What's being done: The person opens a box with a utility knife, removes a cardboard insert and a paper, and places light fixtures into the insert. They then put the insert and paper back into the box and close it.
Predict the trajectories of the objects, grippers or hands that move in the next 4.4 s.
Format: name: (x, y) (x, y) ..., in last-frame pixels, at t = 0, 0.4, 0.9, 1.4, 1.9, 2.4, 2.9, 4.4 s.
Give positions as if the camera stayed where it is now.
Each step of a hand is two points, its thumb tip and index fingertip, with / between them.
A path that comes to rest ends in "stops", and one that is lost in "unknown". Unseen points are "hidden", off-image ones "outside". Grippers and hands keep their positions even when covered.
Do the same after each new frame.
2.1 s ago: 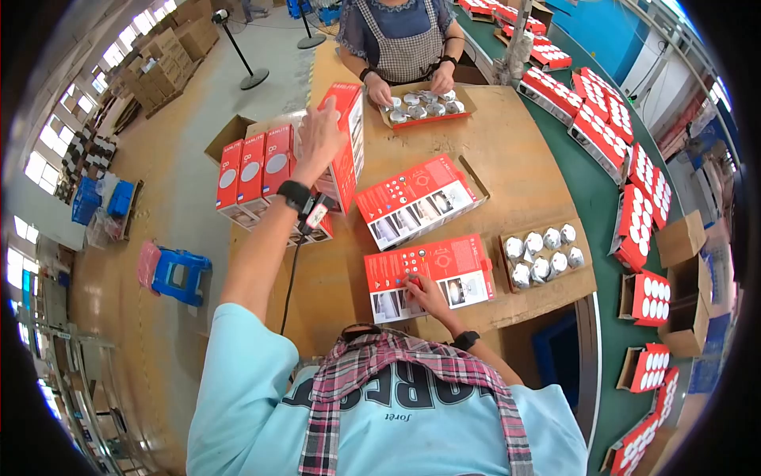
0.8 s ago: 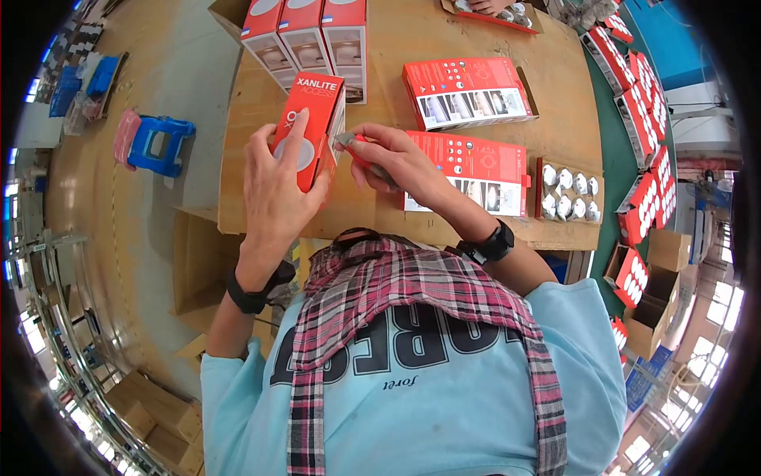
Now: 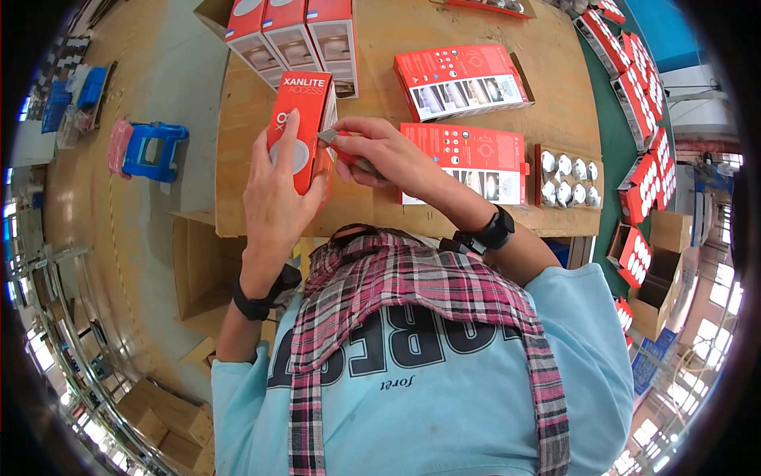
red Xanlite box: (304, 129) (307, 127) (300, 131) (277, 139) (273, 140) (272, 134) (276, 118) (291, 129)
red Xanlite box: (460, 81) (460, 81) (460, 81) (460, 81) (460, 81) (460, 81) (460, 81) (454, 63)
red utility knife: (346, 150) (332, 154) (351, 128) (354, 100) (353, 104) (351, 100) (352, 91) hidden
left hand: (318, 173)/(295, 110) (320, 168)/(302, 110) (266, 161)/(291, 109) (260, 166)/(204, 132) (260, 155)/(193, 148) (260, 149)/(198, 139) (259, 123)/(200, 112) (212, 96)/(237, 82)
right hand: (339, 139)/(327, 147) (334, 155)/(328, 165) (356, 141)/(339, 140) (322, 116)/(334, 107) (325, 119)/(334, 107) (321, 116)/(333, 103) (320, 99)/(331, 97) (428, 87)/(456, 66)

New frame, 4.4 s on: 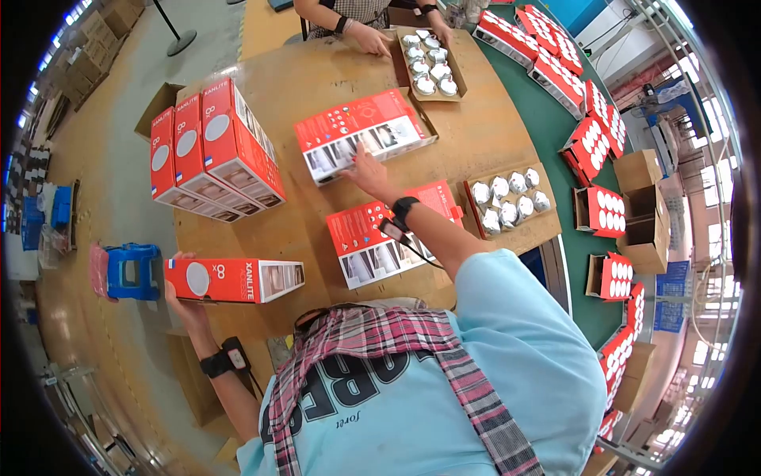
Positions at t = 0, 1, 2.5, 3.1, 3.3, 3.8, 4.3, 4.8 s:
red Xanlite box: (234, 281) (239, 275) (241, 279) (244, 278) (241, 280) (229, 281) (237, 269) (264, 287)
red Xanlite box: (392, 234) (392, 234) (392, 234) (392, 234) (392, 234) (377, 210) (362, 176) (362, 176)
red Xanlite box: (360, 134) (334, 121) stops
red utility knife: hidden (481, 217) (502, 201) (481, 142) (479, 172) (439, 183) (390, 172) (302, 253)
cardboard insert with light fixtures: (509, 200) (515, 198) (493, 170) (477, 115) stops
left hand: (164, 279)/(177, 254) (160, 274)/(168, 249) (161, 276)/(171, 249) (162, 277)/(172, 250) (161, 279)/(172, 252) (153, 257)/(174, 238) (179, 228)/(197, 238) (253, 214)/(255, 230)
right hand: (341, 174)/(361, 141) (479, 225)/(487, 220) (493, 196)/(496, 199) (475, 135)/(473, 143) (470, 167)/(475, 180) (430, 190)/(435, 190) (378, 178)/(379, 169) (288, 271)/(299, 240)

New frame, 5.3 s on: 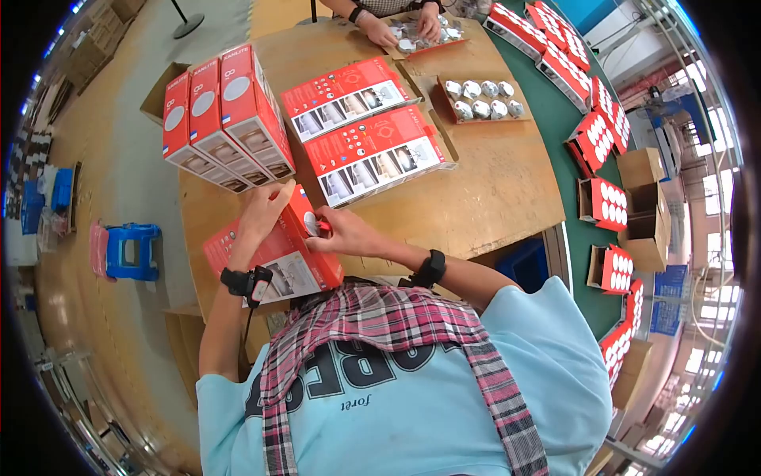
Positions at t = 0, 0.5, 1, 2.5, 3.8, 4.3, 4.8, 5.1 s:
red Xanlite box: (276, 248) (282, 247) (278, 244) (270, 242) (270, 261) (275, 262) (304, 248) (340, 245)
red utility knife: (323, 226) (363, 209) (349, 210) (301, 185) (347, 214) (429, 161) (488, 201) (501, 209)
cardboard insert with light fixtures: hidden hidden hidden (274, 236) (314, 224) (367, 188) (431, 214) (443, 220)
left hand: (291, 182)/(286, 193) (297, 191)/(291, 198) (309, 179)/(300, 192) (206, 186)/(231, 181) (276, 168)/(283, 180) (291, 163)/(284, 179) (361, 169)/(337, 180) (395, 171)/(364, 191)
right hand: (308, 246)/(319, 223) (348, 225)/(347, 210) (340, 220)/(346, 210) (289, 198)/(281, 183) (330, 232)/(343, 214) (410, 165)/(413, 163) (475, 202)/(473, 203) (490, 207)/(490, 207)

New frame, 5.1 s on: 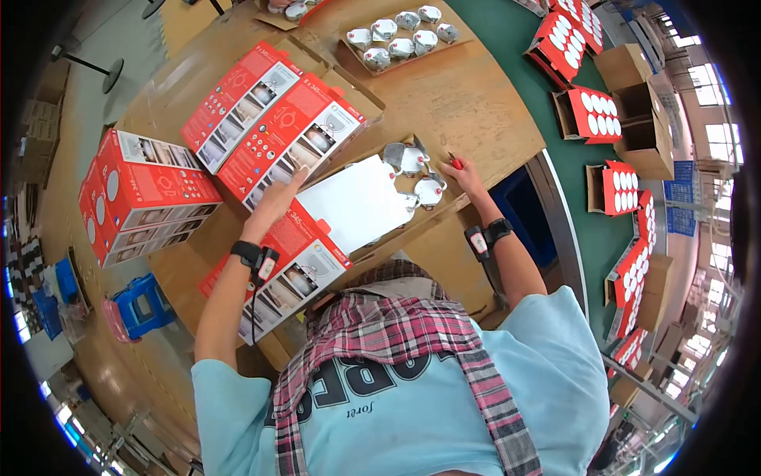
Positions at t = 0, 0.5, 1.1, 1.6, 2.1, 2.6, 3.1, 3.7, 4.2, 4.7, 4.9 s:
red Xanlite box: (276, 269) (294, 274) (288, 278) (288, 279) (293, 266) (318, 241) (311, 205) (312, 198) stops
red Xanlite box: (155, 178) (155, 178) (155, 178) (155, 178) (155, 178) (155, 178) (155, 178) (155, 178) (155, 178) (163, 186) (179, 157)
red utility knife: (455, 162) (509, 115) (483, 141) (408, 178) (441, 201) (455, 194) (471, 161) (481, 160) (496, 163) (411, 208) (385, 234)
cardboard insert with light fixtures: (386, 196) (438, 155) (438, 155) (438, 155) (437, 158) (438, 151) (446, 119) (455, 114) (451, 104) stops
white paper sheet: (354, 203) (354, 203) (437, 156) (354, 212) hidden hidden hidden hidden hidden hidden hidden
left hand: (303, 171)/(287, 198) (310, 178)/(292, 205) (300, 182)/(290, 199) (286, 182)/(280, 195) (296, 207)/(283, 186) (279, 260)/(234, 255) (272, 215)/(231, 222) (283, 218)/(237, 226) (211, 245)/(178, 240) (168, 209)/(124, 209) (182, 205)/(146, 190)
right hand: (440, 163)/(442, 162) (499, 112)/(506, 112) (468, 142)/(468, 134) (389, 186)/(388, 180) (427, 198)/(436, 196) (445, 196)/(451, 197) (460, 165)/(463, 165) (467, 161)/(470, 159) (489, 161)/(484, 159) (401, 211)/(394, 206) (376, 239)/(370, 234)

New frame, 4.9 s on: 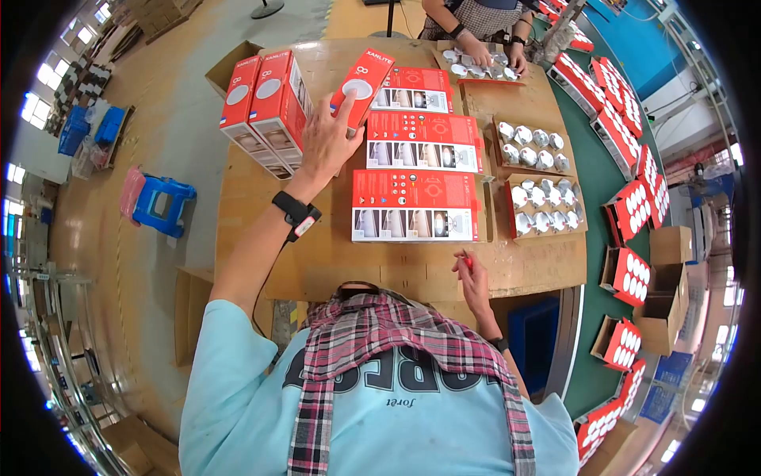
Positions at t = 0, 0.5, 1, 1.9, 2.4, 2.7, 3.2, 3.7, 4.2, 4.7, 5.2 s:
red Xanlite box: (357, 98) (284, 169) (245, 214) (228, 215) (228, 215) (228, 215) (230, 214) (231, 216) (231, 215) (234, 214) (239, 225)
red utility knife: (467, 261) (430, 244) (318, 236) (237, 214) (238, 215) (239, 213) (238, 220) (242, 218) (243, 217) (232, 217) (255, 199)
left hand: (358, 126)/(348, 90) (266, 230)/(243, 180) (257, 256)/(218, 222) (229, 241)/(200, 205) (228, 240)/(201, 206) (230, 241)/(202, 207) (230, 240)/(203, 205) (231, 241)/(205, 207) (232, 240)/(206, 206) (232, 241)/(208, 204) (200, 241)/(210, 212)
right hand: (459, 260)/(456, 255) (427, 249)/(425, 244) (312, 230)/(309, 237) (231, 208)/(230, 215) (231, 206)/(231, 215) (232, 207)/(233, 217) (234, 214)/(233, 222) (237, 211)/(236, 218) (238, 209)/(237, 217) (234, 216)/(240, 225) (257, 212)/(251, 205)

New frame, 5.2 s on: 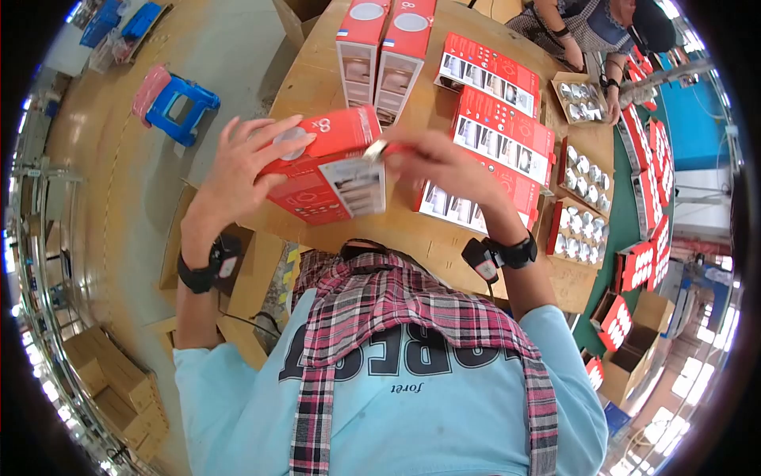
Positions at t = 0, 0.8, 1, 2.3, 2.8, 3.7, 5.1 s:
red Xanlite box: (321, 164) (372, 141) (378, 128) (364, 127) (362, 130) (361, 161) (338, 200)
red utility knife: (390, 149) (431, 137) (424, 132) (408, 131) (409, 127) hidden hidden
left hand: (274, 174)/(305, 140) (343, 132)/(324, 89) (362, 138)/(327, 79) (329, 126)/(314, 78) (334, 139)/(305, 77) (312, 163)/(359, 127) (339, 105)/(336, 124)
right hand: (392, 166)/(376, 152) (404, 144)/(412, 131) (397, 136)/(411, 123) (378, 140)/(397, 123) (385, 140)/(396, 125) (377, 221)/(420, 140) (387, 165)/(387, 149)

